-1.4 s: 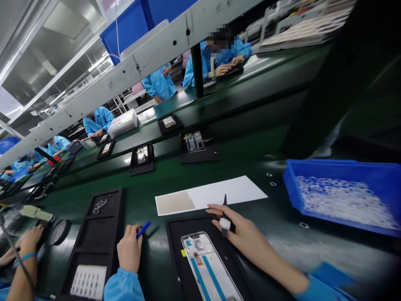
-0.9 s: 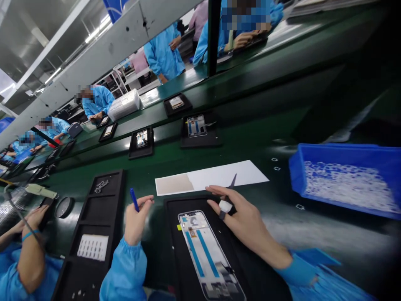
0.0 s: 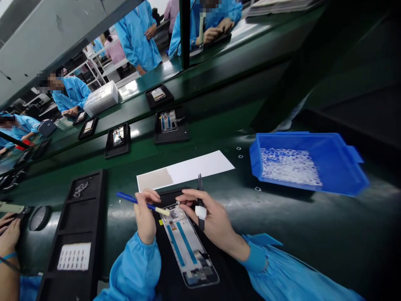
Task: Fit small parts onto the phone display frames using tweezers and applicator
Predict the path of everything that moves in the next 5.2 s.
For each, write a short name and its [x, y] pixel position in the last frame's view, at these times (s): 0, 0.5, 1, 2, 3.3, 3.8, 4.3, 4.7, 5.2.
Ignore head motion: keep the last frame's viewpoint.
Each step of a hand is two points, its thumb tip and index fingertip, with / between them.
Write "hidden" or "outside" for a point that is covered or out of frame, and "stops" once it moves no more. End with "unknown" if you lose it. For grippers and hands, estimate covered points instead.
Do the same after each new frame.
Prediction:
blue applicator pen with cream tip: [143, 203] [147, 216] [149, 200] [151, 202] [156, 196] [152, 194] [150, 197] [153, 202] [155, 205]
black tweezers with white pad: [200, 206] [194, 208] [201, 198] hidden [200, 195] [312, 163] [193, 199] [189, 202] [192, 203]
left hand: [138, 192]/[156, 203] [152, 205]/[165, 216] [164, 196]/[162, 197] [168, 198]/[167, 200] [168, 194]/[164, 195] [156, 191]/[155, 191] [164, 196]/[155, 195] [165, 203]/[162, 202] [169, 206]/[165, 205]

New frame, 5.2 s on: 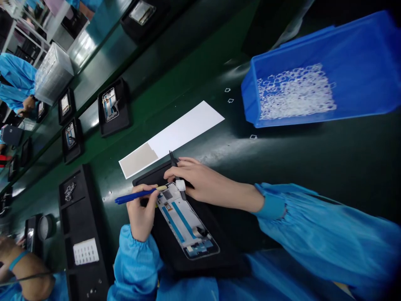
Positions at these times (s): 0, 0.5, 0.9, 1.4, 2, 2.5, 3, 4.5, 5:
blue applicator pen with cream tip: [141, 194] [142, 194] [145, 197] [145, 199] [144, 202] [146, 202] [150, 199] [137, 190] [137, 190]
left hand: [155, 190]/[152, 190] [156, 190]/[152, 190] [158, 191]/[155, 191] [158, 192]/[155, 193] [158, 195]/[154, 195] [159, 194]/[156, 194] [163, 192]/[161, 190] [148, 186]/[140, 186] [151, 187]/[142, 187]
right hand: [180, 182]/[166, 182] [182, 183]/[166, 182] [183, 184]/[167, 183] [182, 183]/[168, 183] [182, 183]/[168, 183] [182, 183]/[168, 182] [183, 183]/[168, 182] [169, 188]/[165, 182] [170, 187]/[166, 181]

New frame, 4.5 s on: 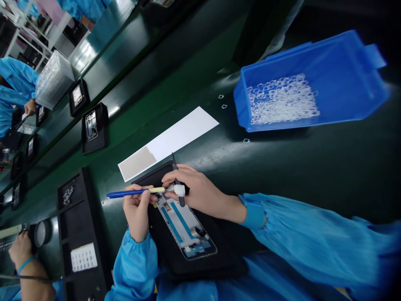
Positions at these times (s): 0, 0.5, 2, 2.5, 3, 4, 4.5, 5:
blue applicator pen with cream tip: [136, 192] [136, 193] [151, 199] [151, 198] [146, 201] [120, 195] [123, 210] [110, 187]
left hand: [147, 189]/[139, 189] [149, 190]/[141, 190] [162, 193]/[161, 190] [162, 191]/[161, 188] [159, 194]/[155, 193] [134, 188]/[129, 190] [134, 202]/[135, 202] [116, 183]/[115, 176]
right hand: [167, 191]/[164, 184] [168, 190]/[164, 184] [178, 183]/[164, 182] [181, 183]/[163, 182] [180, 183]/[164, 182] [178, 184]/[164, 182] [177, 185]/[164, 183] [174, 184]/[161, 185]

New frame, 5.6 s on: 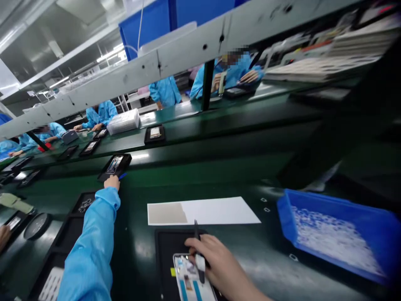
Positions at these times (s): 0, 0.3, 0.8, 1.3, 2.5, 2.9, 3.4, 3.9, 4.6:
blue applicator pen with cream tip: [122, 177] [128, 171] [152, 196] [151, 215] [171, 249] [167, 243] stops
black tweezers with white pad: [199, 255] [198, 255] [195, 254] [194, 255] [199, 265] [199, 261] [194, 266] [186, 259] [196, 273]
black tray with phone display frame: [115, 166] [118, 168] [156, 179] [164, 192] stops
left hand: [121, 181]/[118, 178] [127, 177]/[124, 174] [148, 201]/[148, 195] [148, 221]/[149, 209] [164, 256]/[165, 248] [161, 252]/[164, 245] stops
right hand: [201, 252]/[186, 247] [200, 252]/[185, 246] [203, 260]/[184, 248] [206, 262]/[184, 251] [203, 259]/[186, 253] [199, 255]/[190, 256] [203, 255]/[190, 260] [190, 256]/[184, 264] [197, 266]/[187, 262]

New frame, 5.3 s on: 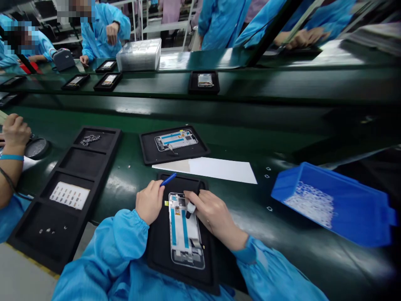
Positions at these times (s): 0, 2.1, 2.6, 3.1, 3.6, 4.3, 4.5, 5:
blue applicator pen with cream tip: [167, 181] [169, 180] [167, 179] [168, 180] [168, 181] [183, 213] stops
black tweezers with white pad: [192, 203] hidden [192, 196] [192, 201] [228, 204] [227, 202] [223, 202] [218, 197]
left hand: [161, 186]/[163, 183] [163, 187]/[163, 183] [160, 186]/[163, 183] [161, 186]/[163, 183] [163, 186]/[164, 183] [177, 202]/[176, 201] stops

